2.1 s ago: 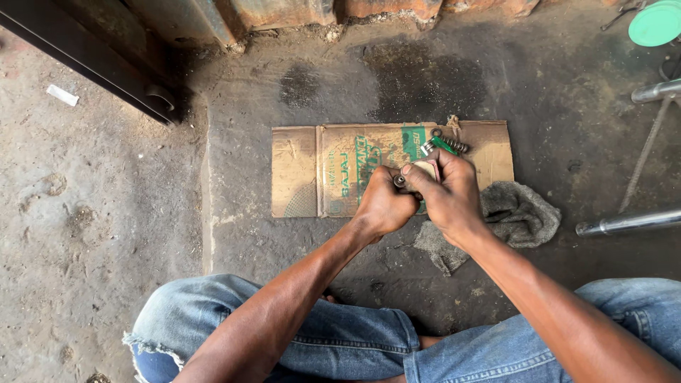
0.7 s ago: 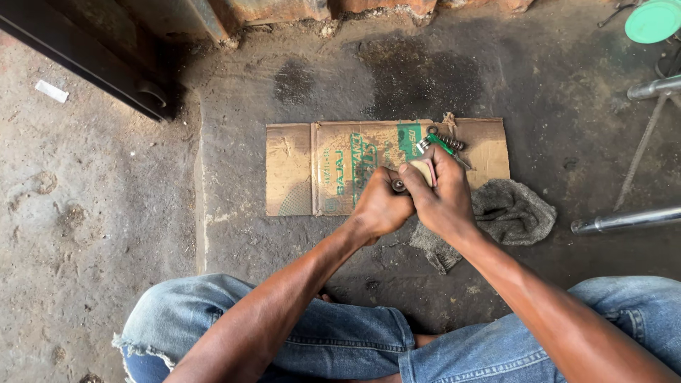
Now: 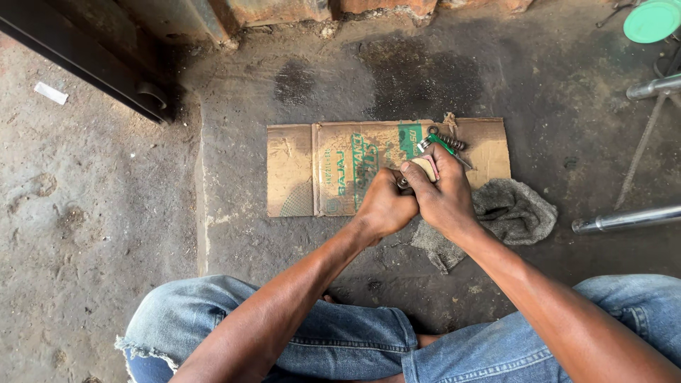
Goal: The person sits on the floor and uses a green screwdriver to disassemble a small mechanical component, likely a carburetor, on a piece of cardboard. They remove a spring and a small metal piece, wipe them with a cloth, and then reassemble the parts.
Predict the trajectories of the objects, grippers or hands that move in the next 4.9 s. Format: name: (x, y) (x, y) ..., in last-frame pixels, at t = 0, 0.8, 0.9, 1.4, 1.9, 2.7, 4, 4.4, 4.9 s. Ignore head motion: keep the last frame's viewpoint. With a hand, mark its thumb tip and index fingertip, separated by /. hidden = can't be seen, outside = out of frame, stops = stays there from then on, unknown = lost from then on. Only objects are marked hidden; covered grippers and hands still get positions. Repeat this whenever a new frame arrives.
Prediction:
dark cylindrical metal component: (402, 184) (397, 172) (399, 169) (399, 168) (387, 178) (388, 185) stops
small piece of sandpaper: (424, 167) (450, 133) (450, 131) (425, 151) (417, 159) (399, 173) (401, 177) (400, 176) (413, 172)
left hand: (415, 196)/(414, 194) (421, 184)/(396, 186) (421, 179)/(397, 184) (421, 180)/(417, 163) (392, 184)/(388, 179) (387, 195)/(387, 185) (389, 197)/(388, 188) stops
right hand: (405, 165)/(408, 164) (434, 132)/(435, 139) (435, 136)/(435, 137) (419, 155)/(416, 157) (413, 165)/(410, 166) (393, 177)/(389, 171) (399, 178)/(396, 170) (404, 180)/(397, 172) (418, 198)/(405, 185)

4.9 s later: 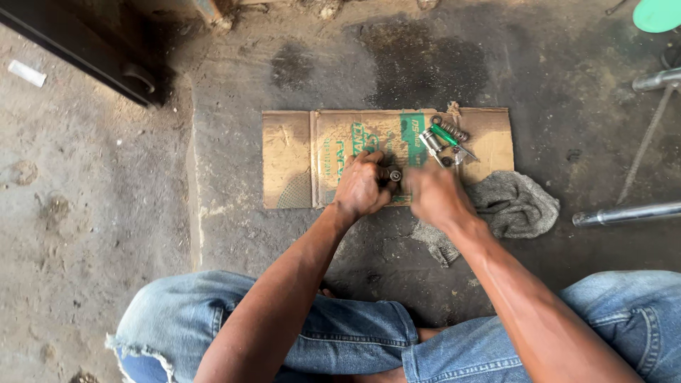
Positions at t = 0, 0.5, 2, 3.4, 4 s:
small piece of sandpaper: (413, 163) (427, 158) (402, 171) hidden (399, 161)
right hand: (417, 190)/(404, 177) (415, 157)/(411, 148) (395, 170)/(397, 165) (395, 164)/(398, 158) (397, 160)/(398, 155)

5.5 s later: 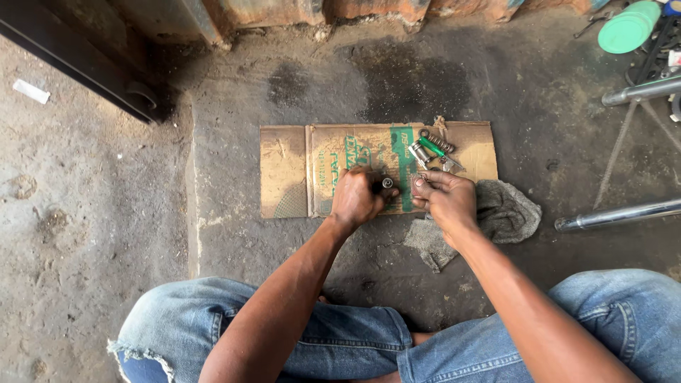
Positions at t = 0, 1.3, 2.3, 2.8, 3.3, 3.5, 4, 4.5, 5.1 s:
small piece of sandpaper: (418, 185) hidden (392, 176) hidden hidden hidden hidden hidden hidden
right hand: (419, 183)/(418, 176) (396, 176)/(399, 178) (390, 176)/(391, 170) (388, 171)/(386, 164) (386, 174)/(383, 168) (388, 172)/(386, 166) (389, 173)/(388, 168) (387, 176)/(387, 168) (393, 180)/(393, 172)

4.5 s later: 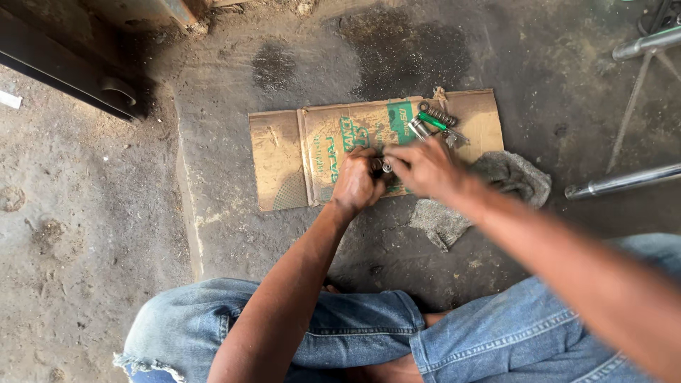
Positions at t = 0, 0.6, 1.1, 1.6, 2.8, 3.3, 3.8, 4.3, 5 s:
left hand: (383, 176)/(386, 166) (383, 180)/(383, 172) (381, 184)/(386, 167) (374, 187)/(379, 173) (376, 181)/(378, 176) (377, 182)/(379, 171) (380, 183)/(383, 172) (385, 177)/(385, 170) (380, 182)/(380, 172)
right hand: (385, 161)/(384, 153) (391, 164)/(390, 155) (390, 167)/(391, 158) (392, 170)/(395, 159) (386, 152)/(389, 145) (393, 158)/(392, 155) (390, 146)/(390, 140) (405, 153)/(403, 149) (385, 159)/(386, 153)

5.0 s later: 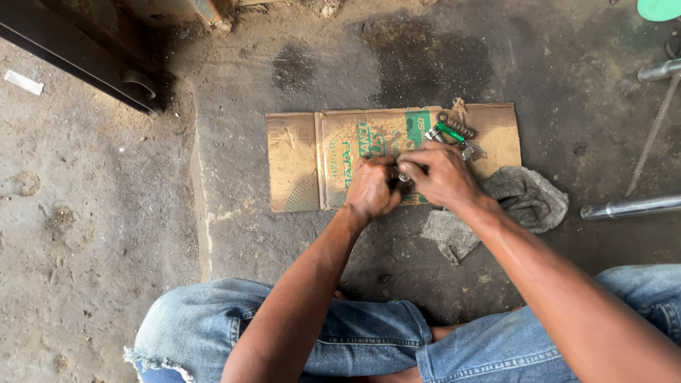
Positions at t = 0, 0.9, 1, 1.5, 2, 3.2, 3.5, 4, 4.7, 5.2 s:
dark cylindrical metal component: (401, 176) (402, 175) (403, 179) (400, 167) (393, 183) (425, 178) (422, 178) (423, 177) (412, 161) (403, 178)
small piece of sandpaper: hidden hidden hidden (440, 169) (440, 173) (438, 170) (435, 172) (431, 171) (425, 171) (441, 149)
left hand: (396, 191)/(396, 181) (400, 188)/(398, 180) (397, 189)/(400, 177) (424, 175)/(398, 164) (430, 190)/(400, 182) (434, 226)/(403, 160) (428, 227)/(415, 179) (430, 230)/(415, 173) (421, 209)/(412, 171) (426, 193)/(396, 196)
right hand: (403, 168)/(404, 163) (408, 167)/(406, 159) (414, 173)/(411, 165) (442, 176)/(437, 164) (444, 167)/(437, 156) (438, 164)/(446, 166) (435, 166)/(442, 170) (438, 170)/(444, 176) (427, 160)/(431, 167) (448, 139)/(445, 139)

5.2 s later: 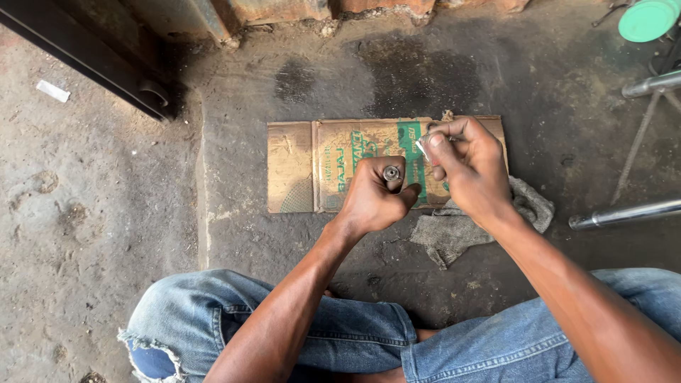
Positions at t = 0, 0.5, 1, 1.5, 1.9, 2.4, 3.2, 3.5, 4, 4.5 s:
small piece of sandpaper: (428, 148) (402, 170) (412, 170) (421, 169) (428, 169) (411, 166) (412, 167) (413, 168) (415, 170) (395, 171)
left hand: (414, 189)/(385, 190) (426, 188)/(428, 183) (410, 185)/(407, 191) (401, 192)/(401, 199) (393, 177)/(393, 175) (398, 182)/(395, 179) (392, 186)/(390, 189) (394, 182)/(387, 186) (398, 181)/(396, 186) (419, 183)/(408, 188)
right hand: (433, 138)/(432, 138) (408, 173)/(415, 167) (409, 172)/(414, 171) (417, 162)/(421, 163) (428, 162)/(431, 159) (416, 163)/(422, 162) (414, 168)/(415, 168) (411, 177)/(409, 176) (415, 163)/(414, 163) (403, 171)/(406, 162)

